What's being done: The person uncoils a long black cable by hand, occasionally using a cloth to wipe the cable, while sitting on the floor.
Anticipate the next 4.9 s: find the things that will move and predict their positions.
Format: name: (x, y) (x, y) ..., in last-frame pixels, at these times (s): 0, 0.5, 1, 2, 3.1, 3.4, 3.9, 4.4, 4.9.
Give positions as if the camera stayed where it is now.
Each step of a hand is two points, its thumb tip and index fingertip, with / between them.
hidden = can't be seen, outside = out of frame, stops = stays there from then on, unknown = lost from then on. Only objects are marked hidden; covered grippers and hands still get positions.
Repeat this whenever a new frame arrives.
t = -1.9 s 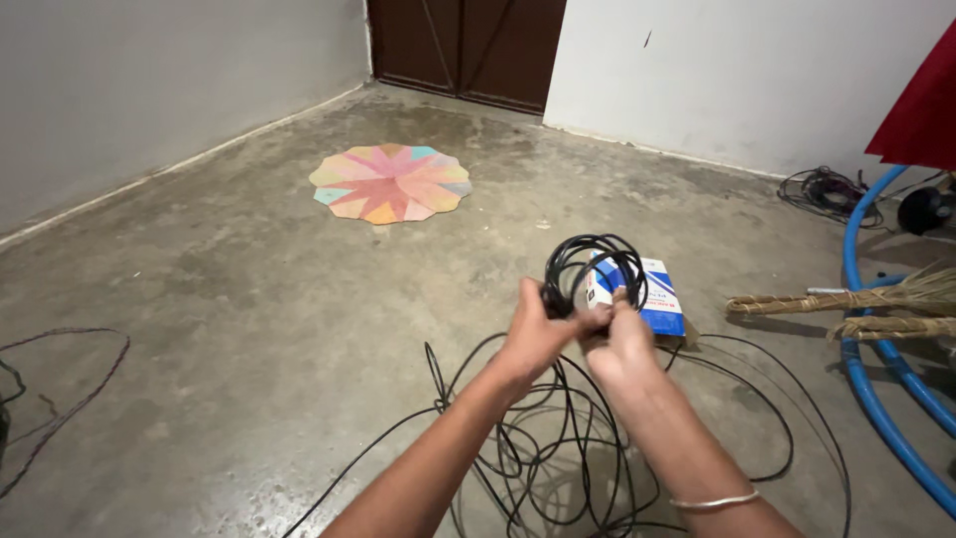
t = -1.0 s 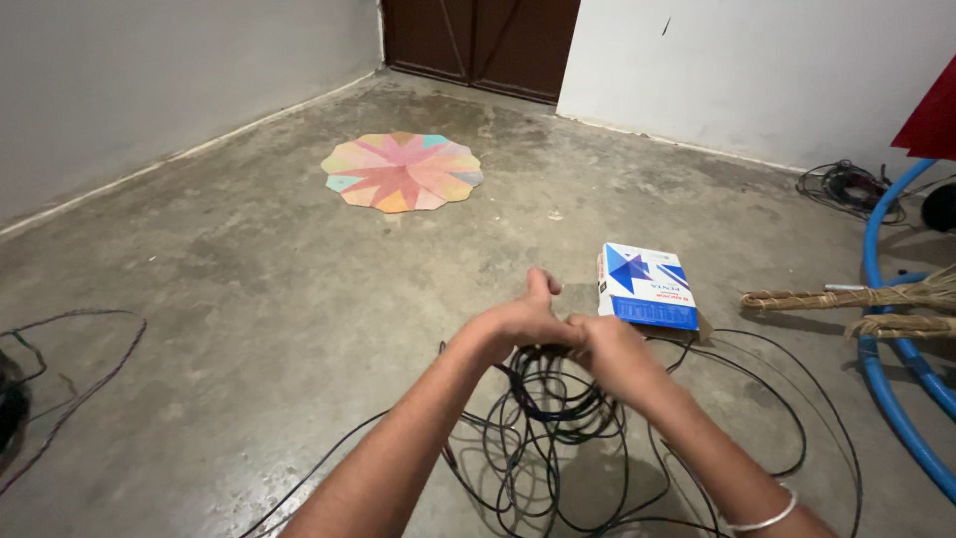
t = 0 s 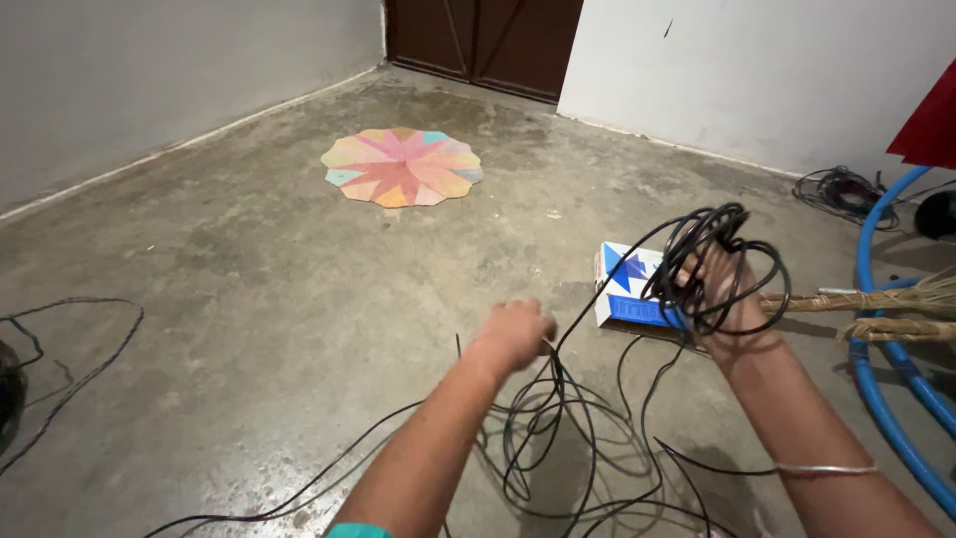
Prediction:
long black cable, partly coiled: (708, 269) (731, 346) (655, 328) (590, 319) (599, 345) (589, 352) (574, 356) (598, 304) (577, 323)
left hand: (548, 354)/(550, 338) (405, 269)/(411, 282) (487, 264)/(454, 250) (578, 315)/(586, 321) (603, 355)/(585, 332) (598, 329)/(590, 308) (593, 329)/(585, 284) (572, 327)/(555, 321) (506, 302)/(522, 324)
right hand: (703, 235)/(690, 248) (732, 347)/(714, 339) (668, 311)/(661, 323) (613, 301)/(602, 306) (619, 324)/(607, 306) (592, 327)/(599, 307) (585, 337)/(579, 340) (621, 298)/(621, 313) (605, 300)/(601, 313)

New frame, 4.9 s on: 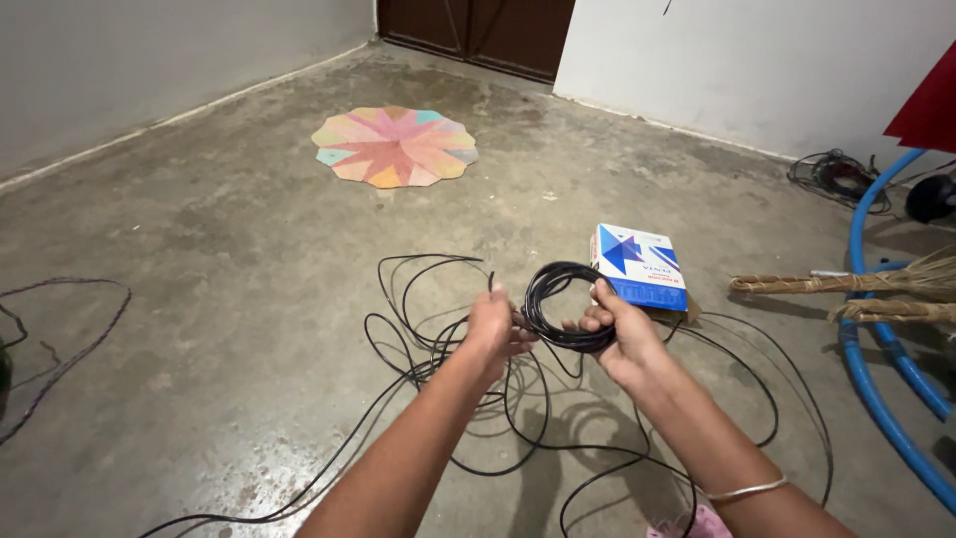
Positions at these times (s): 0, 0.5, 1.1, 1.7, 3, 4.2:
long black cable, partly coiled: (571, 306) (574, 360) (550, 358) (549, 317) (602, 376) (602, 401)
left hand: (500, 286)/(516, 307) (566, 322)/(565, 323) (555, 337)/(546, 312) (530, 292)/(516, 297) (588, 355)/(584, 327) (591, 369)/(574, 364)
right hand: (598, 283)/(595, 296) (582, 330)/(586, 339) (606, 319)/(584, 340) (613, 335)/(602, 340) (595, 341)/(585, 335) (632, 366)/(629, 354)

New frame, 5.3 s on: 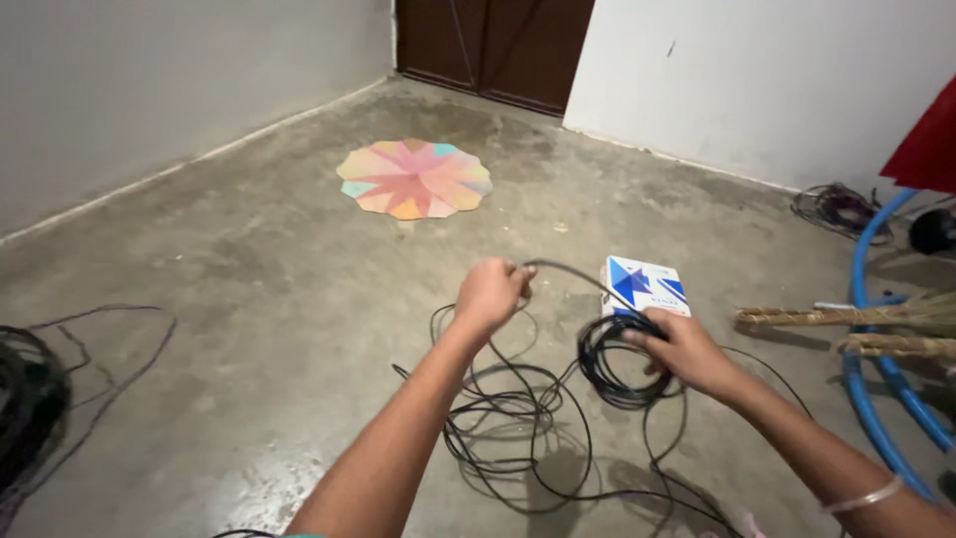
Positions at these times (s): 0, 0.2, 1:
long black cable, partly coiled: (626, 359) (579, 296) (506, 256)
left hand: (531, 276)/(520, 292) (496, 245)/(495, 272) (482, 233)/(480, 232)
right hand: (628, 334)/(631, 334) (592, 270)/(593, 281) (528, 263)/(523, 272)

